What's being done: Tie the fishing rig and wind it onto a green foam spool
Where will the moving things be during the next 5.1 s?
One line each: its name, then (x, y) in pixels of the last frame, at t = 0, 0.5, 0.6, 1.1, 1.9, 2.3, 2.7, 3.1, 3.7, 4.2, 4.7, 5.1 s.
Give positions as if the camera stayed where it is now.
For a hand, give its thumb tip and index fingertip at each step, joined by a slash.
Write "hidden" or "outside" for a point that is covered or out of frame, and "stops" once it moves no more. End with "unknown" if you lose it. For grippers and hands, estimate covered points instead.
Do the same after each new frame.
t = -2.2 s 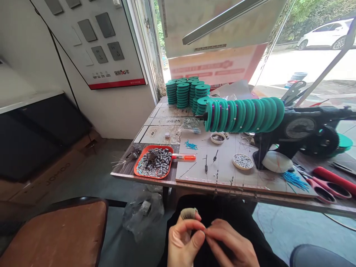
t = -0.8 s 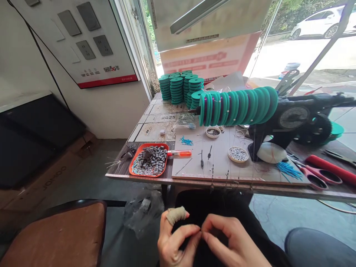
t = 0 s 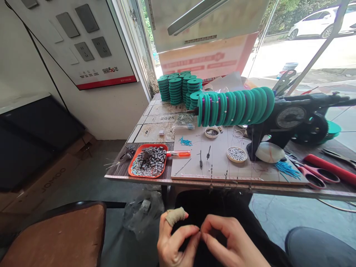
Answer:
left hand: (197, 231)/(195, 230) (197, 231)/(198, 232) (196, 230)/(197, 233) (195, 229)/(197, 231) (194, 230)/(198, 233) (195, 230)/(198, 234) (196, 231)/(199, 234) (195, 230)/(200, 235) (193, 231)/(199, 237) (193, 231)/(199, 234) stops

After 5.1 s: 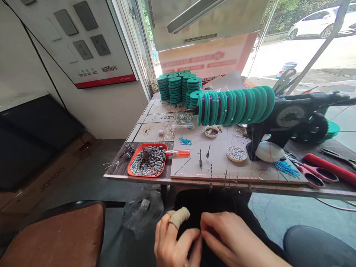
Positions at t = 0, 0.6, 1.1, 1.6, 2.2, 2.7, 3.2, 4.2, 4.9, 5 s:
thin clear fishing line: (201, 232) (201, 232) (201, 235) (200, 229) (200, 233) (200, 234) (201, 234) (179, 223) (182, 210) (182, 211)
small blue tube: hidden hidden (199, 235) (198, 229) (199, 233) hidden hidden (178, 223) (180, 210) (181, 211)
left hand: (193, 230)/(198, 233) (191, 229)/(195, 232) (193, 225)/(198, 246) (196, 227)/(197, 237) (196, 230)/(198, 236) (198, 232)/(199, 242) (203, 234)/(199, 243) (176, 220)/(175, 228) (146, 169)/(149, 176) (146, 168)/(148, 172)
right hand: (206, 232)/(206, 240) (208, 228)/(206, 229) (213, 231)/(204, 230) (216, 228)/(204, 226) (211, 228)/(204, 235) (209, 231)/(203, 234) (215, 235)/(202, 235) unknown

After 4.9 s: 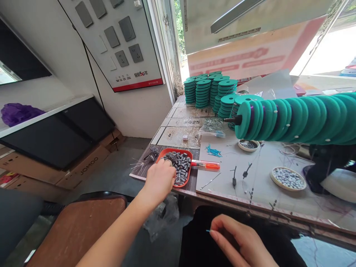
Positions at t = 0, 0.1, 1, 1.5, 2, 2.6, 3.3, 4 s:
thin clear fishing line: (210, 231) (210, 232) (214, 233) (213, 234) (209, 229) (220, 197) (217, 192) (227, 196)
left hand: (171, 174)/(173, 181) (171, 173)/(173, 177) (210, 227)/(198, 227) (206, 227)/(197, 235) (201, 232)/(211, 245) (214, 227)/(214, 205) (209, 217)/(211, 192) (208, 217)/(212, 191)
right hand: (211, 230)/(215, 241) (212, 232)/(215, 241) (217, 238)/(216, 244) (217, 236)/(217, 246) (217, 233)/(208, 235) (228, 192)/(225, 198) (224, 189)/(225, 193) (240, 200)/(241, 207)

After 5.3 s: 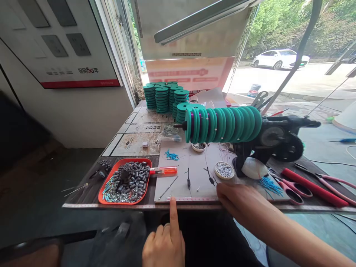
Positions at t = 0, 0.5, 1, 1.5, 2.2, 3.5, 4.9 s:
thin clear fishing line: (195, 199) (193, 199) (184, 232) (192, 263) outside (190, 262) outside
left hand: (167, 227)/(171, 201) (176, 233)/(164, 201) (141, 251)/(158, 227) outside/(162, 241) outside/(191, 266) (190, 261)/(186, 265) (189, 261)/(176, 242)
right hand: (224, 196)/(224, 203) (222, 195)/(225, 205) (216, 238)/(213, 233) outside outside outside/(196, 264) outside

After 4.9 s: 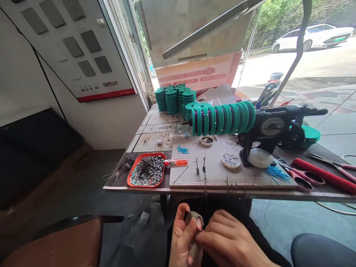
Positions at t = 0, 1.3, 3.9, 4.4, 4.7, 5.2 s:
thin clear fishing line: (196, 234) (216, 218) (239, 231) (200, 224) (199, 226) (199, 222)
left hand: (196, 217)/(187, 210) (203, 212)/(190, 214) unknown
right hand: (209, 239)/(198, 236) (229, 221)/(228, 235) (280, 246)/(262, 241) (206, 223)/(201, 227) (201, 224)/(200, 230) (203, 222)/(205, 228)

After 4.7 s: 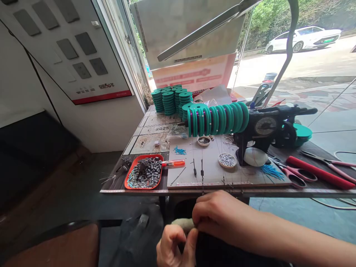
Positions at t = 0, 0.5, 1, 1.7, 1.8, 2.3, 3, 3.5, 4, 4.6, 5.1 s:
thin clear fishing line: (196, 227) (197, 224) (197, 212) (200, 222) (200, 223) (197, 232) (198, 231) (198, 234) (199, 233) (199, 235) (198, 232)
right hand: (199, 225)/(198, 231) (200, 223)/(202, 229) (203, 218)/(204, 227) (210, 225)/(208, 230) (207, 226)/(206, 233) (203, 233)/(207, 241) (198, 231)/(201, 237) (201, 231)/(199, 236) (199, 232)/(200, 236) (200, 231)/(197, 237) (204, 233)/(205, 239)

